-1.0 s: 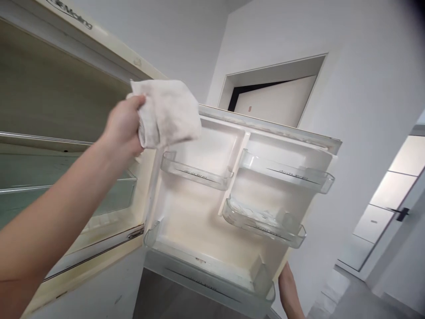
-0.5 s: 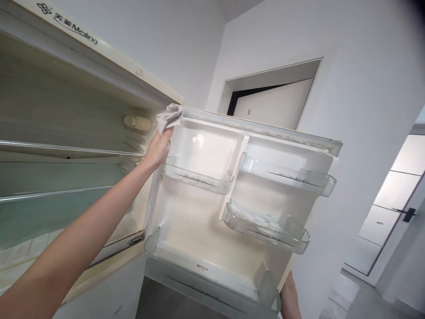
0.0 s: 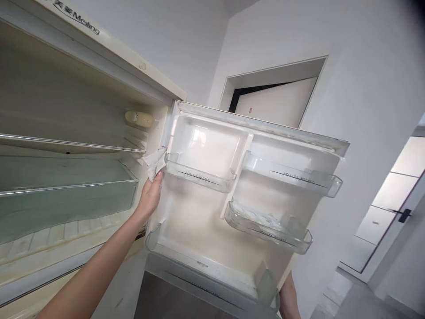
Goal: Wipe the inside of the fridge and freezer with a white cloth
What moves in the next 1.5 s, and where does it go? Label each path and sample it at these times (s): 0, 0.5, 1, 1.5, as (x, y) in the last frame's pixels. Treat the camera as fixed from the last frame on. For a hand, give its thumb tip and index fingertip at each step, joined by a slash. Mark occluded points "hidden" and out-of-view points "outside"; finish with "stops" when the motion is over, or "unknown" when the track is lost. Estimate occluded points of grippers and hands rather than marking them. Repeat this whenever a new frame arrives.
white cloth: (154, 162) (176, 165) (209, 189) (172, 191)
left hand: (161, 170)/(164, 162) (202, 184)/(203, 160) (214, 207)/(234, 201) (175, 193)/(178, 176)

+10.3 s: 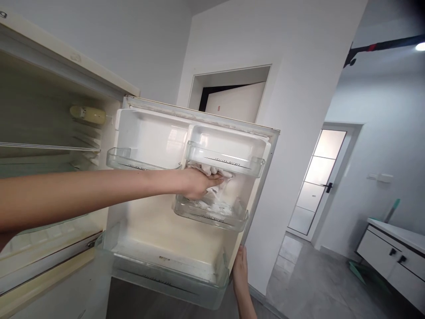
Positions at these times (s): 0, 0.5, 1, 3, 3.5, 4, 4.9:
white cloth: (211, 175) (231, 188) (231, 199) (211, 227) (227, 220) (196, 222) (228, 237)
left hand: (202, 192)/(222, 179) (239, 200)/(247, 193) (232, 204)/(235, 210) (199, 240)/(218, 232) (214, 231)/(237, 230) (187, 223)/(191, 230) (213, 217)/(225, 209)

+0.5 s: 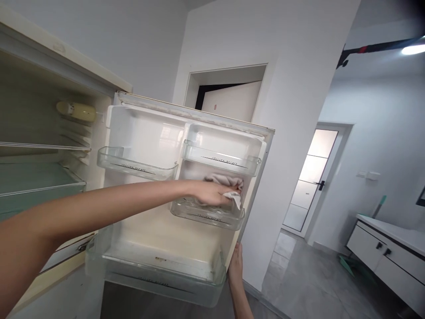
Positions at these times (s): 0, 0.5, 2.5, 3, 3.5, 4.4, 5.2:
white cloth: (227, 188) (228, 199) (206, 229) (223, 220) (191, 223) (224, 238) (177, 221)
left hand: (235, 201)/(243, 193) (228, 205)/(231, 211) (194, 242)/(214, 234) (209, 232)/(233, 231) (182, 225)/(186, 231) (209, 219)/(221, 210) (170, 213)/(172, 204)

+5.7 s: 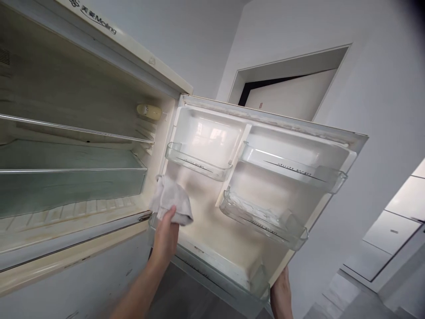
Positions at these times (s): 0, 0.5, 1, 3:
white cloth: (171, 200) (212, 188) (192, 179) (237, 253)
left hand: (177, 203)/(176, 192) (210, 202)/(215, 192) (197, 195)/(196, 177) (225, 249)/(240, 264)

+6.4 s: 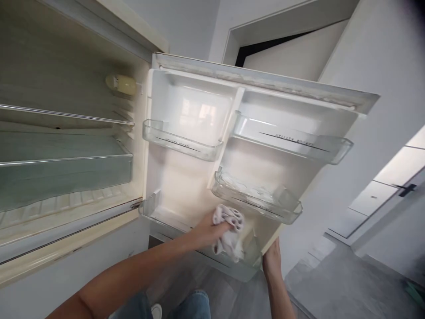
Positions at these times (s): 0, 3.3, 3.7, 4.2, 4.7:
white cloth: (228, 231) (156, 216) (112, 178) (160, 224) (161, 228)
left hand: (234, 223)/(235, 224) (172, 211)/(172, 211) (103, 177)/(110, 169) (161, 218)/(153, 229) (180, 236)/(170, 230)

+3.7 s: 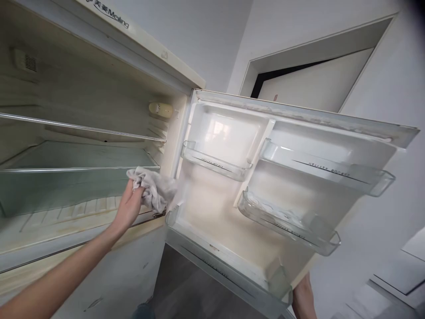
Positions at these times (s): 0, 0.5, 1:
white cloth: (152, 188) (185, 235) (184, 240)
left hand: (146, 186)/(150, 180) (186, 230)/(178, 240) (203, 251)/(193, 244)

